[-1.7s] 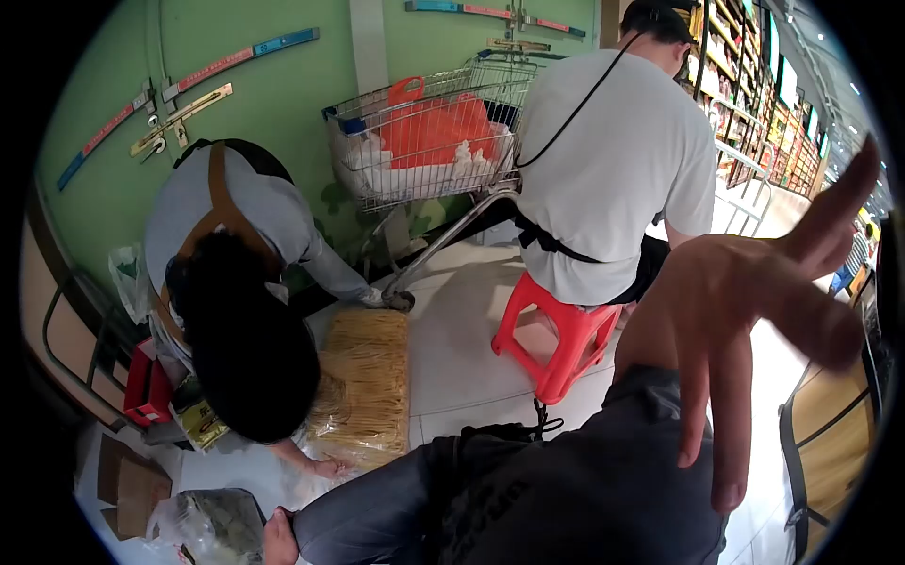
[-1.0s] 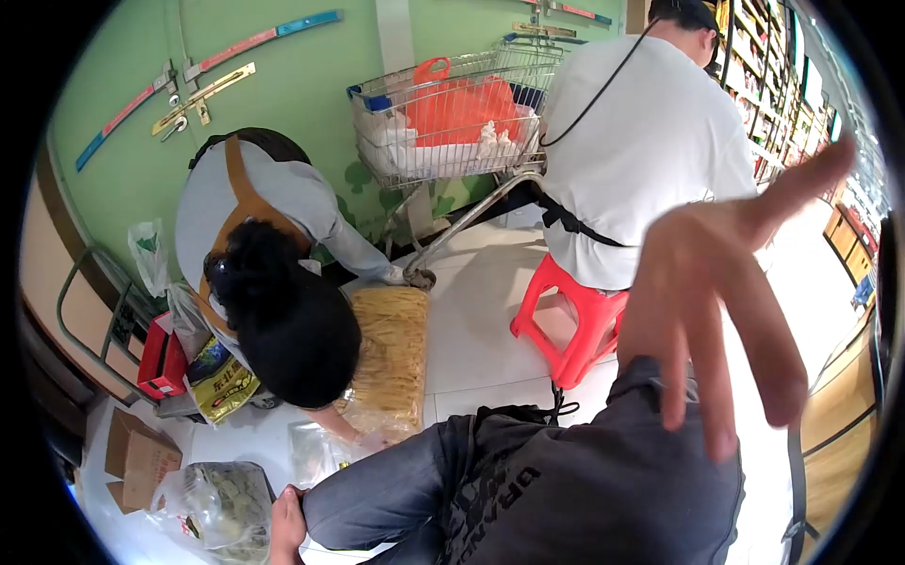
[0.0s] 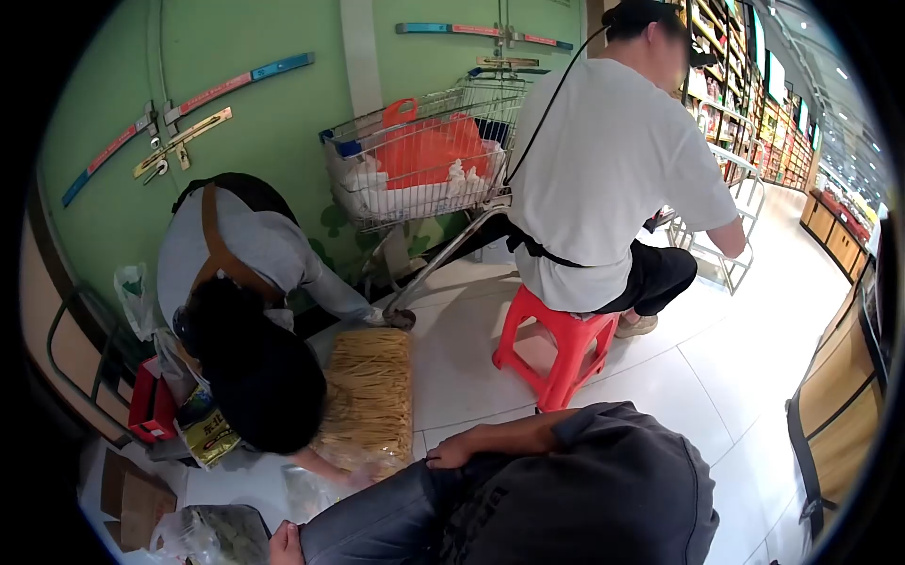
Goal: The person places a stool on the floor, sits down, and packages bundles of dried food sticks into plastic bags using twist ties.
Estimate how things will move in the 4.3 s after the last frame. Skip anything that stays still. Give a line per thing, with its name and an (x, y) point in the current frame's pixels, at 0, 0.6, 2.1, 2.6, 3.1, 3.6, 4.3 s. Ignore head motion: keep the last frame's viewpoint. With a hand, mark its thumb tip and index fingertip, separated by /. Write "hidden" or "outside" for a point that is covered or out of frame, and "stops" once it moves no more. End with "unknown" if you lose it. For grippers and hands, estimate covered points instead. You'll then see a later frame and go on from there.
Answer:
left hand: (295, 528)/(297, 526) (291, 531)/(299, 542) (310, 546)/(295, 535) (283, 545)/(269, 535) (276, 541)/(265, 528) (275, 541)/(280, 540) (336, 530)/(333, 528)
right hand: (425, 467)/(431, 462) (426, 470)/(429, 464) (423, 499)/(432, 499) (407, 504)/(416, 503) (408, 502)/(417, 501) (418, 499)/(429, 498) (416, 498)/(424, 499)

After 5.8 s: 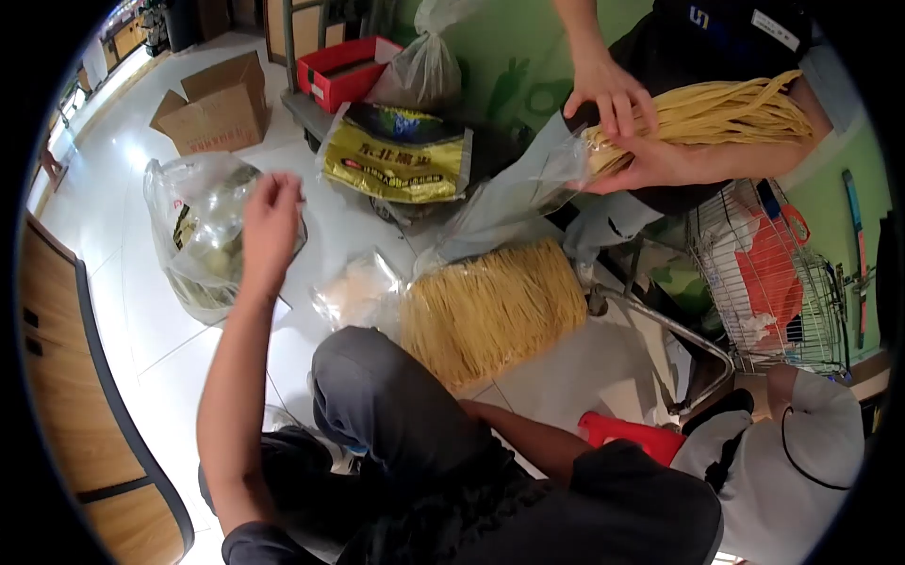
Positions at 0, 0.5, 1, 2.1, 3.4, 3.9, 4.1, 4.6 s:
gold twist tie: hidden hidden hidden hidden (416, 306) (538, 282) (594, 251) (573, 256)

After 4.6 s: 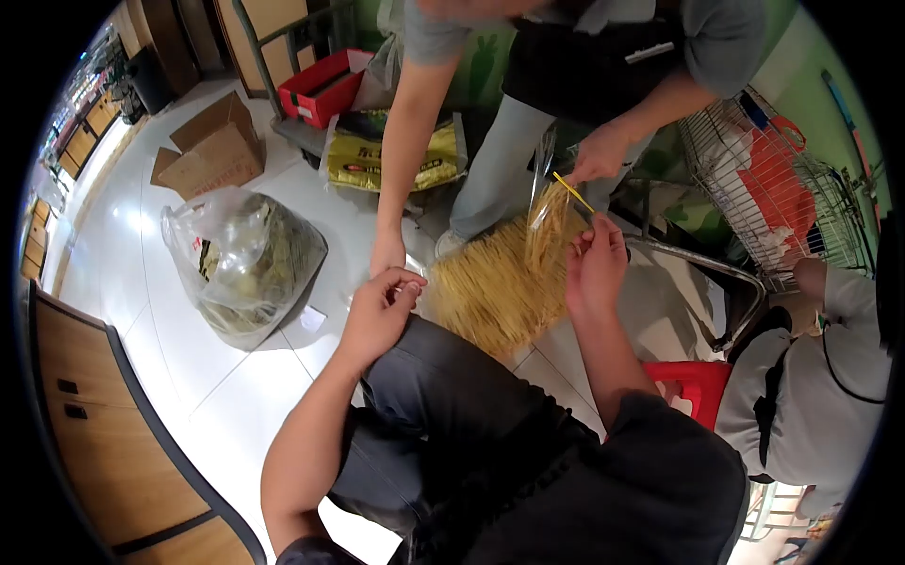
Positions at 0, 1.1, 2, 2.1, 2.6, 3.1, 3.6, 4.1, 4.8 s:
gold twist tie: (574, 194) (476, 296) (427, 322) (426, 325) (419, 331) (393, 334) (358, 358) (370, 337) (375, 335)
left hand: (413, 286)/(419, 286) (360, 335)/(366, 334) (329, 401)/(329, 363) (324, 398)/(327, 366) (322, 401)/(325, 368) (322, 381)/(324, 363) (335, 369)/(337, 353) (344, 353)/(346, 343) (347, 350)/(349, 340)
right hand: (601, 218)/(597, 220) (503, 303)/(501, 305) (447, 325)/(445, 326) (445, 326)/(444, 330) (439, 326)/(438, 327) (422, 326)/(424, 324) (398, 354)/(399, 347) (408, 344)/(409, 332) (412, 343)/(414, 332)

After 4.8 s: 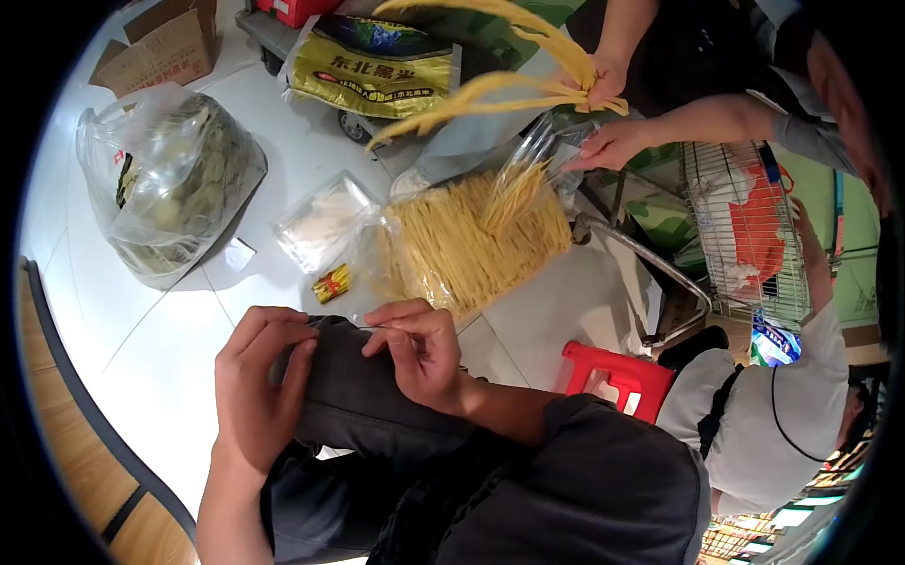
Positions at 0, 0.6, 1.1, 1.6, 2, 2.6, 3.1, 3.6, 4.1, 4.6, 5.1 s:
gold twist tie: (344, 323) (344, 327) (344, 325) (338, 321) (335, 321) (333, 322) (332, 317) (325, 299) (396, 294) (497, 285) (632, 214)
left hand: (304, 346)/(307, 333) (301, 343)/(304, 333) (298, 344)/(300, 334) (297, 344)/(298, 332) (293, 344)/(293, 332) (285, 332)/(286, 322) (280, 333)/(276, 322) (267, 311)/(268, 301) (343, 289)/(346, 284) (447, 281)/(447, 273) (427, 266)/(432, 255)
right hand: (392, 337)/(397, 322) (389, 336)/(394, 321) (388, 332)/(389, 319) (385, 331)/(387, 317) (380, 328)/(381, 315) (379, 324)/(380, 311) (379, 323)/(380, 315) (370, 308)/(374, 304) (432, 308)/(435, 304) (536, 299)/(532, 293) (617, 239)/(605, 239)

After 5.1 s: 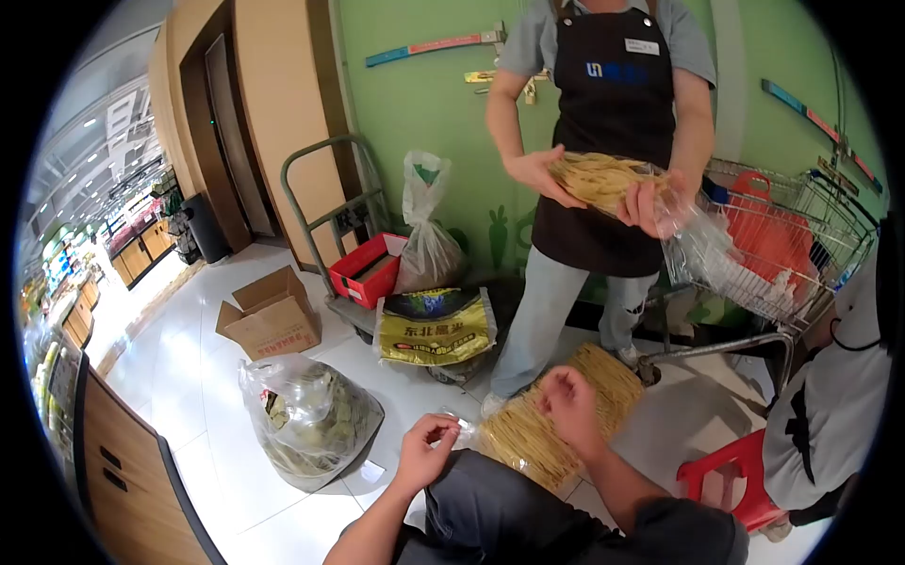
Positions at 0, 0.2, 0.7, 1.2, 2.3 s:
gold twist tie: (545, 363) (563, 330) (582, 325) (620, 329) (520, 412)
narrow clear bag of dried yellow sticks: (608, 185) (608, 185) (608, 185) (608, 185) (497, 383)
left hand: (455, 433)/(457, 428) (444, 430)/(446, 426) (441, 434)/(442, 431) (450, 444)/(449, 440) (504, 422)/(492, 376)
right hand: (547, 381)/(545, 384) (581, 347)/(575, 351) (595, 343)/(589, 349) (626, 350)/(624, 350) (525, 425)/(525, 418)

